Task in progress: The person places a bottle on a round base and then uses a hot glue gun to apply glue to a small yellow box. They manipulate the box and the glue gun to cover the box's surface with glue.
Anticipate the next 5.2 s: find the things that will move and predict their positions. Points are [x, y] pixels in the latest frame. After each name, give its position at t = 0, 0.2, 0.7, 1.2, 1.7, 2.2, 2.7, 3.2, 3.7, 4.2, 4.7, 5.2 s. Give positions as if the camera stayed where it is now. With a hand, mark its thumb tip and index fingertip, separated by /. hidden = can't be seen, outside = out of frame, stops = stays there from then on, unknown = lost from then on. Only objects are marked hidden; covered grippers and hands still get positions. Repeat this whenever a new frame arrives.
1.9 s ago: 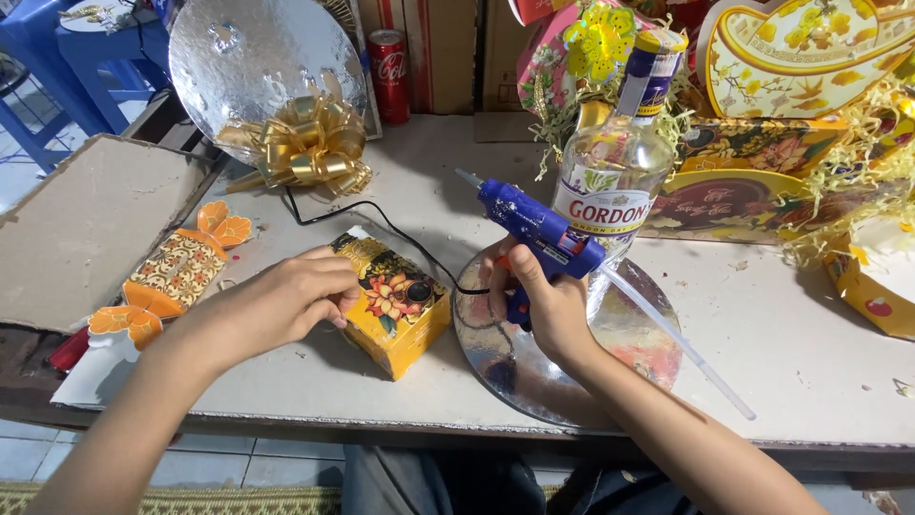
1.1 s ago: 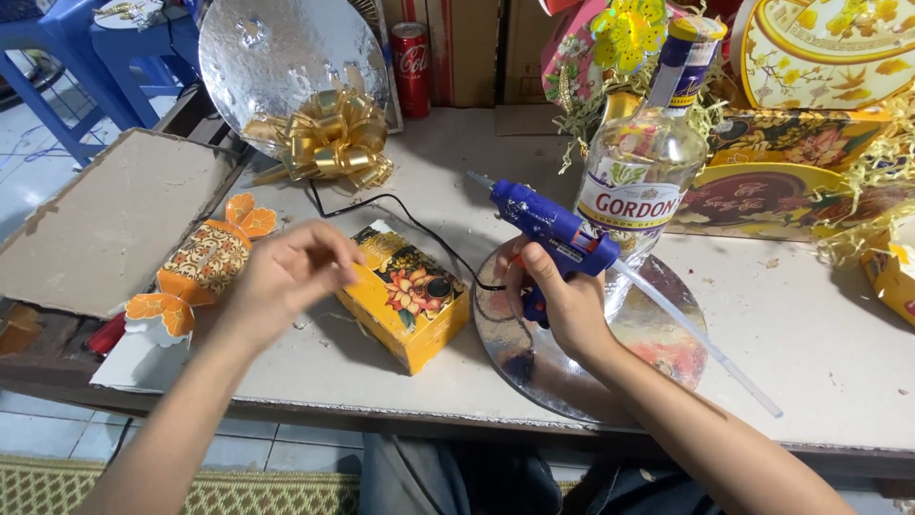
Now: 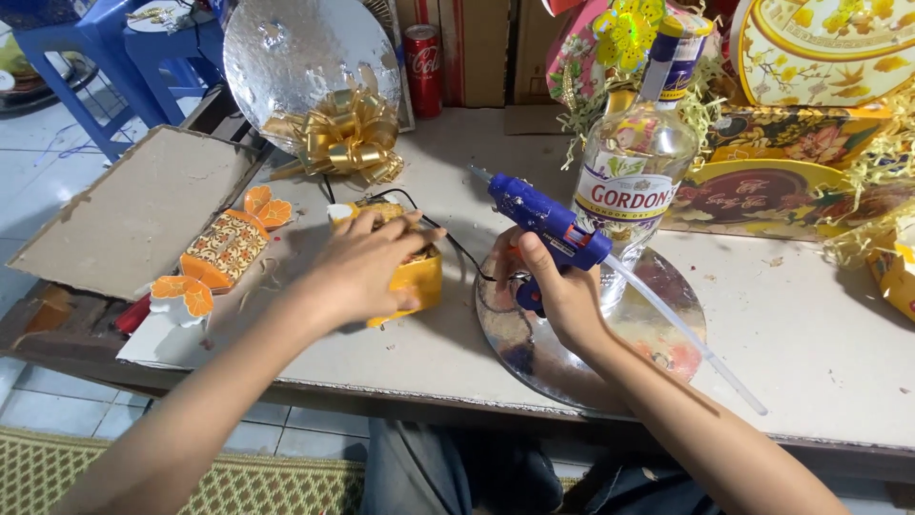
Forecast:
small yellow floral box: [400, 272] [402, 254] [423, 248] [453, 248] [416, 218] [404, 222] [400, 227] [397, 229] [397, 227] [353, 202] stops
blue hot glue gun: [549, 225] [547, 225] [547, 233] [556, 227] [582, 232] [501, 304] [495, 303] [489, 303] [495, 283] [532, 229] [529, 201] [526, 193]
left hand: [419, 304]/[429, 244] [410, 277]/[417, 227] [421, 235]/[419, 179] [448, 184]/[441, 170] [452, 270]/[367, 184] [445, 267]/[357, 206] [450, 276]/[387, 220] [443, 269]/[398, 234] [432, 254]/[397, 228] [398, 220]/[346, 191] [399, 220]/[311, 194] [403, 226]/[321, 194]
right hand: [520, 236]/[506, 250] [518, 235]/[504, 253] [492, 252]/[492, 195] [468, 246]/[494, 193] [534, 257]/[524, 253] [463, 329]/[485, 286] [456, 321]/[477, 294] [446, 320]/[467, 296] [462, 310]/[478, 304] [526, 311]/[495, 245] [502, 265]/[484, 219] [496, 278]/[484, 203]

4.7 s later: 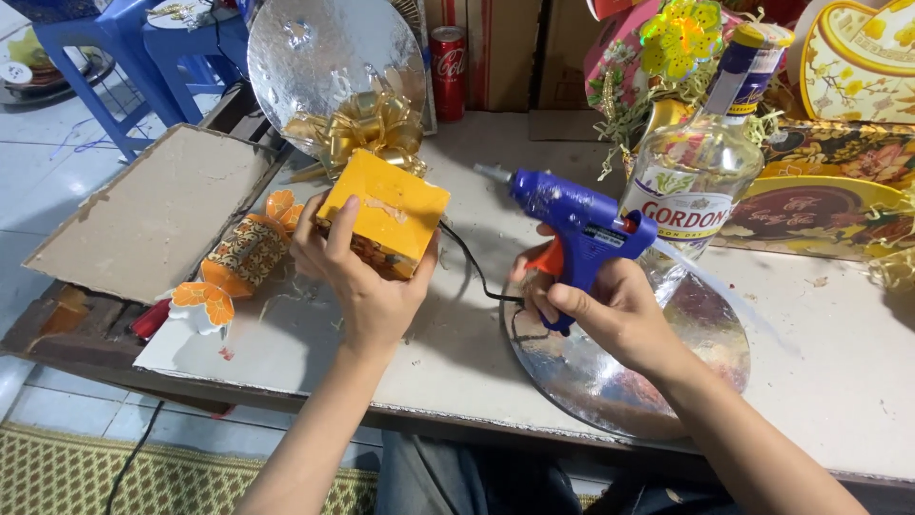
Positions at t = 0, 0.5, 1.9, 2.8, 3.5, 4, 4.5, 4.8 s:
small yellow floral box: [383, 215] [391, 217] [448, 278] [465, 288] stops
blue hot glue gun: [580, 220] [578, 213] [584, 240] [606, 265] [606, 266] [606, 269] stops
left hand: [433, 234]/[348, 207] [437, 240]/[358, 208] [452, 347]/[411, 222] [469, 355]/[450, 245] stops
right hand: [551, 289]/[528, 237] [545, 303]/[529, 221] [592, 264]/[576, 268] [603, 289]/[625, 336] [605, 291]/[604, 325] [605, 292]/[594, 319] [603, 296]/[617, 343] [601, 298]/[624, 351]

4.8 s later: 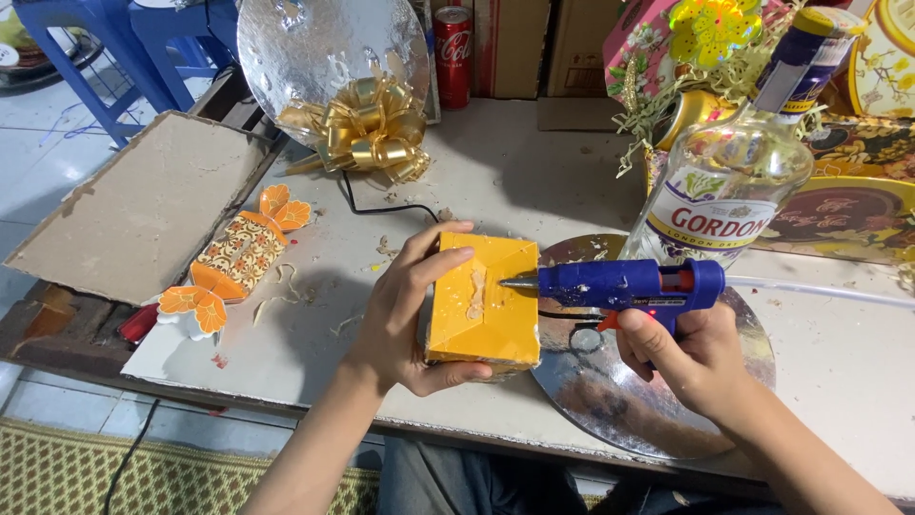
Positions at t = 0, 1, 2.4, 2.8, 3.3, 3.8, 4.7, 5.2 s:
small yellow floral box: [482, 302] [484, 308] [490, 322] [490, 319] [473, 281] [473, 271] [485, 290] [483, 290]
blue hot glue gun: [628, 285] [648, 307] [651, 311] [648, 308] [637, 289] [682, 235] [627, 336] [621, 341]
left hand: [483, 372]/[465, 259] [485, 381]/[463, 268] [490, 397]/[465, 286] [489, 392]/[465, 284] [563, 328]/[392, 256] [511, 321]/[396, 246] [513, 330]/[433, 288] [514, 331]/[431, 289]
right hand: [627, 314]/[649, 369] [643, 336]/[614, 339] [641, 334]/[624, 342] [636, 331]/[625, 347] [656, 330]/[613, 284] [667, 272]/[658, 232] [593, 367]/[610, 322] [587, 371]/[599, 328]

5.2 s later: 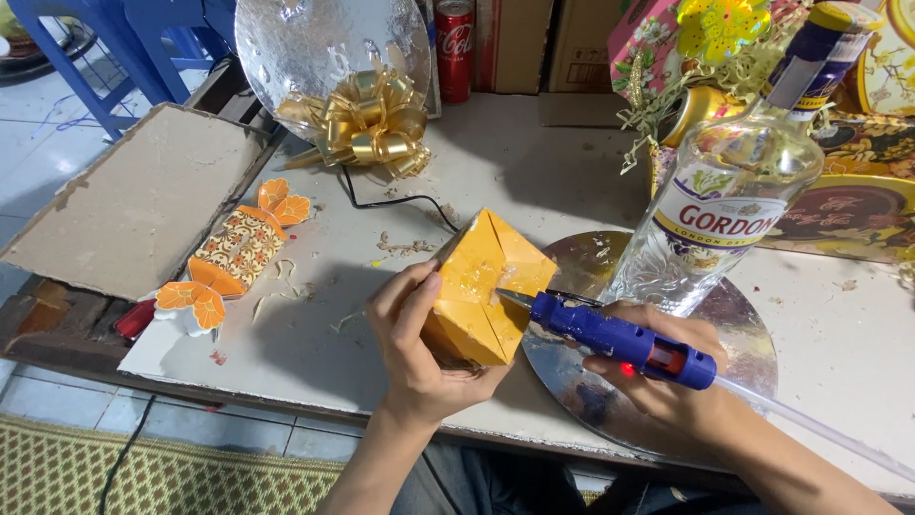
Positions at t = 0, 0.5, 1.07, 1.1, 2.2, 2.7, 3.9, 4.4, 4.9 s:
blue hot glue gun: [622, 339] [618, 343] [614, 344] [614, 344] [613, 339] [646, 323] [618, 333] stops
right hand: [587, 369]/[600, 326] [585, 373]/[596, 326] [582, 369]/[584, 336] [582, 369]/[582, 339] [589, 371]/[580, 346] [616, 357]/[603, 336] [592, 364]/[579, 352] [590, 363]/[582, 357] [591, 365]/[585, 357]

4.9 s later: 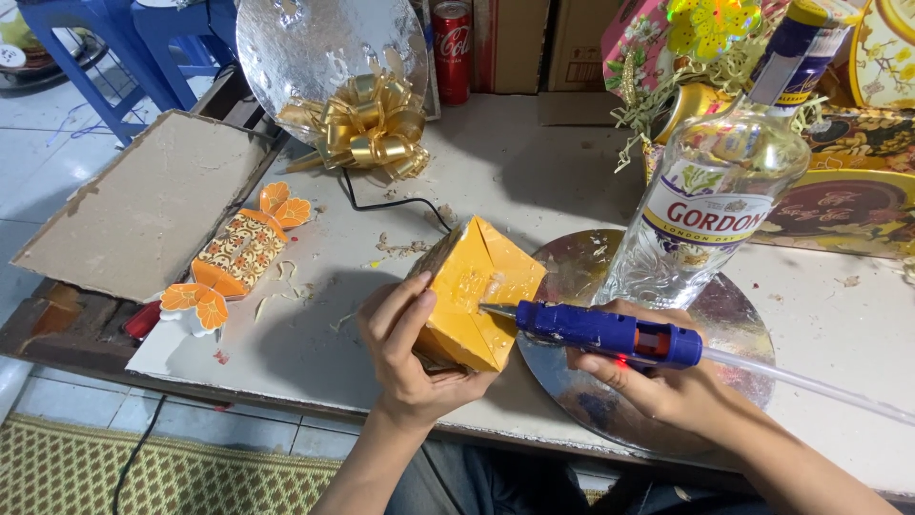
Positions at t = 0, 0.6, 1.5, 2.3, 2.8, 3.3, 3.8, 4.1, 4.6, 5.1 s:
small yellow floral box: [475, 293] [474, 292] [477, 299] [477, 301] [476, 302] [477, 301] [476, 303] [474, 302] [485, 309] [483, 309]
blue hot glue gun: [608, 333] [610, 335] [620, 347] [614, 345] [613, 322] [619, 338] [620, 336] [613, 347] [633, 345] [628, 346]
left hand: [508, 342]/[425, 303] [507, 337]/[422, 305] [499, 354]/[418, 318] [504, 355]/[419, 313] [507, 349]/[418, 316] [506, 347]/[417, 314] [512, 366]/[414, 314] [502, 352]/[412, 312] [500, 358]/[420, 324] [496, 358]/[418, 327]
right hand: [580, 363]/[575, 355] [586, 364]/[584, 349] [597, 382]/[586, 342] [589, 375]/[574, 344] [595, 349]/[576, 368] [589, 370]/[584, 356] [595, 373]/[579, 356] [586, 377]/[580, 360] [602, 379]/[604, 358] [595, 379]/[590, 352]

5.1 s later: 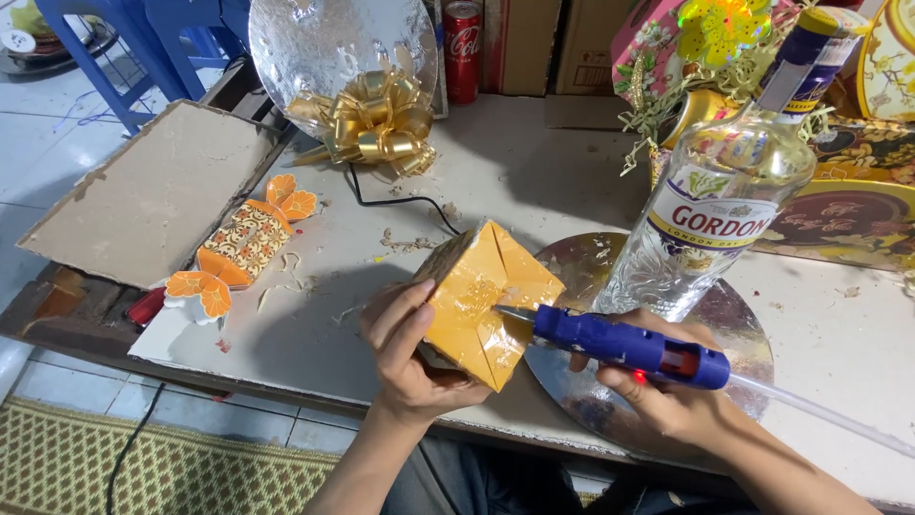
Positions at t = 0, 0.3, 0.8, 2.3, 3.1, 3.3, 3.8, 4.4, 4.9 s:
blue hot glue gun: [631, 345] [621, 345] [617, 358] [619, 361] [625, 354] [622, 353] [619, 349] [617, 348] [621, 339]
left hand: [498, 353]/[424, 318] [500, 354]/[426, 317] [511, 378]/[425, 316] [498, 349]/[424, 317] [497, 352]/[425, 320] [503, 349]/[425, 316] [509, 366]/[428, 315] [517, 377]/[428, 313] [506, 337]/[428, 309]
right hand: [597, 376]/[593, 350] [591, 374]/[581, 351] [586, 380]/[581, 359] [589, 378]/[598, 334] [591, 372]/[599, 347] [590, 373]/[599, 341] [587, 369]/[587, 353] [659, 352]/[623, 339] [583, 362]/[576, 353]

